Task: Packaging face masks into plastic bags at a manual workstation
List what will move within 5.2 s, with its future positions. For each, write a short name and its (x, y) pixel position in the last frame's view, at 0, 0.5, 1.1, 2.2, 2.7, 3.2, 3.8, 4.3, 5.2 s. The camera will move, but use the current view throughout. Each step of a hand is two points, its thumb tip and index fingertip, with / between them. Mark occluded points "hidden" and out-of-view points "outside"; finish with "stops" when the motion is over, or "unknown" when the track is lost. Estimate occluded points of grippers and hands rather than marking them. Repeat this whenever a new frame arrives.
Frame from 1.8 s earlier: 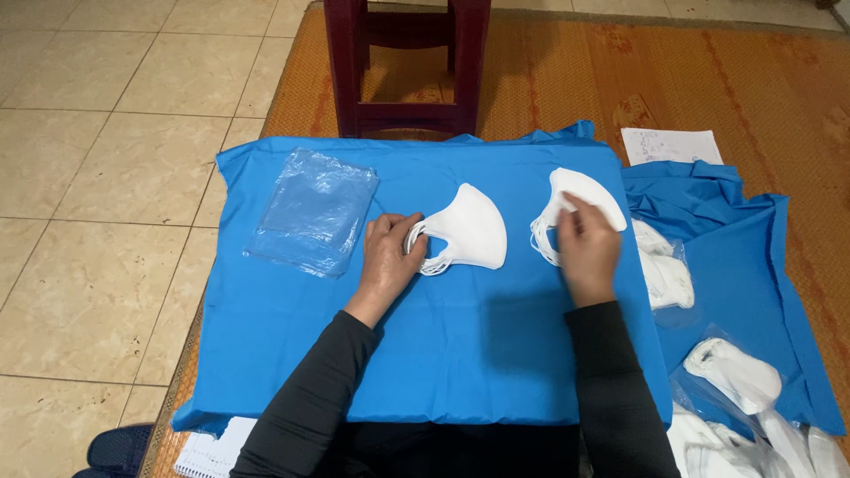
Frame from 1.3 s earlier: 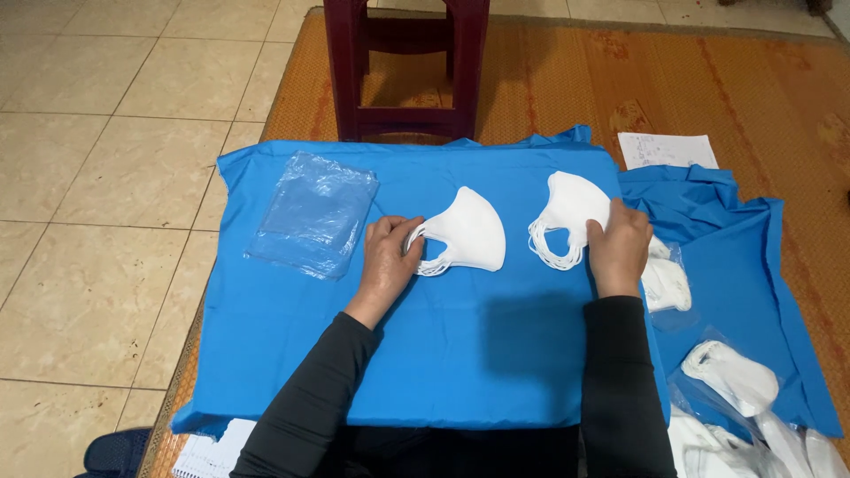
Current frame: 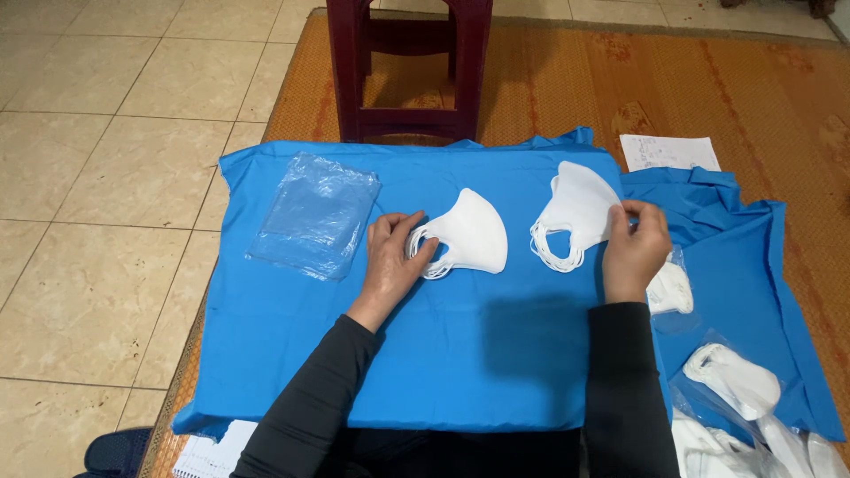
white face mask: (582, 200) (496, 221) (474, 223) (474, 234) stops
white face mask: hidden (585, 205) (585, 205) (585, 205) (585, 205) (583, 205) (583, 206) (581, 206) (516, 205)
left hand: (435, 243)/(422, 216) (455, 259)/(438, 201) (420, 236)/(420, 214) (424, 248)/(420, 222) (428, 238)/(419, 218) (428, 238)/(419, 217) (427, 238)/(419, 217) (427, 238)/(419, 216) (458, 260)/(436, 199)
right hand: (618, 208)/(624, 208) (549, 224)/(552, 215) (509, 239)/(508, 213) (548, 224)/(545, 210) (600, 228)/(626, 204) (599, 228)/(622, 207) (616, 226)/(623, 210) (616, 229)/(617, 209) (566, 216)/(570, 205)

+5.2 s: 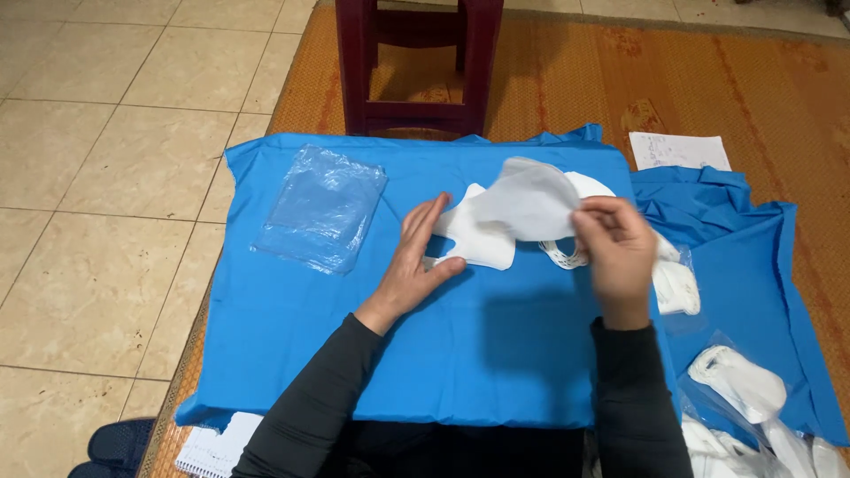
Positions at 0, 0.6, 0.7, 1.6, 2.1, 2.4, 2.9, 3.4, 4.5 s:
white face mask: (526, 202) (480, 221) stops
left hand: (464, 257)/(443, 195) (424, 234)/(428, 210) (423, 235)/(425, 211) (432, 244)/(429, 217) (436, 238)/(426, 212) (436, 238)/(426, 212) (435, 237)/(426, 212) (434, 237)/(425, 212) (445, 237)/(432, 202)
right hand: (575, 214)/(579, 202) (516, 238)/(510, 217) (512, 241)/(503, 221) (516, 244)/(507, 223) (613, 221)/(632, 194) (610, 226)/(633, 202) (610, 225)/(631, 203) (608, 226)/(627, 205) (609, 204)/(611, 195)

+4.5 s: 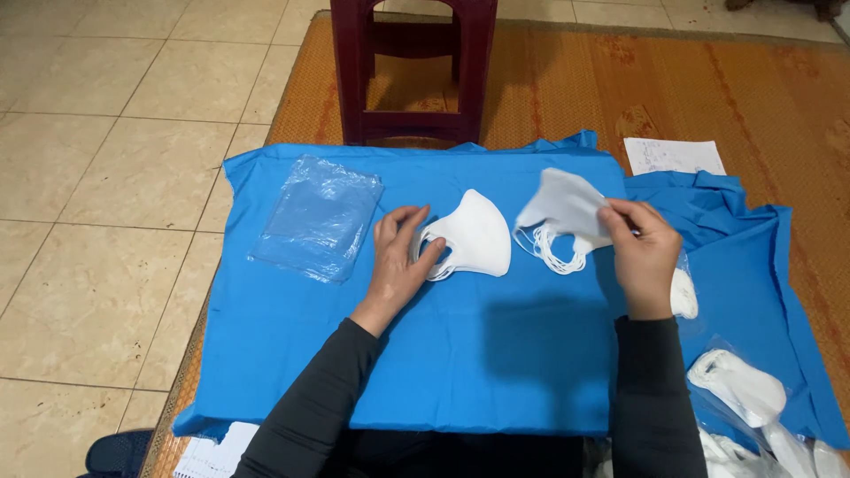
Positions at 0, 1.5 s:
white face mask: (568, 206) (475, 233)
right hand: (603, 210)/(605, 201) (505, 246)/(494, 232)

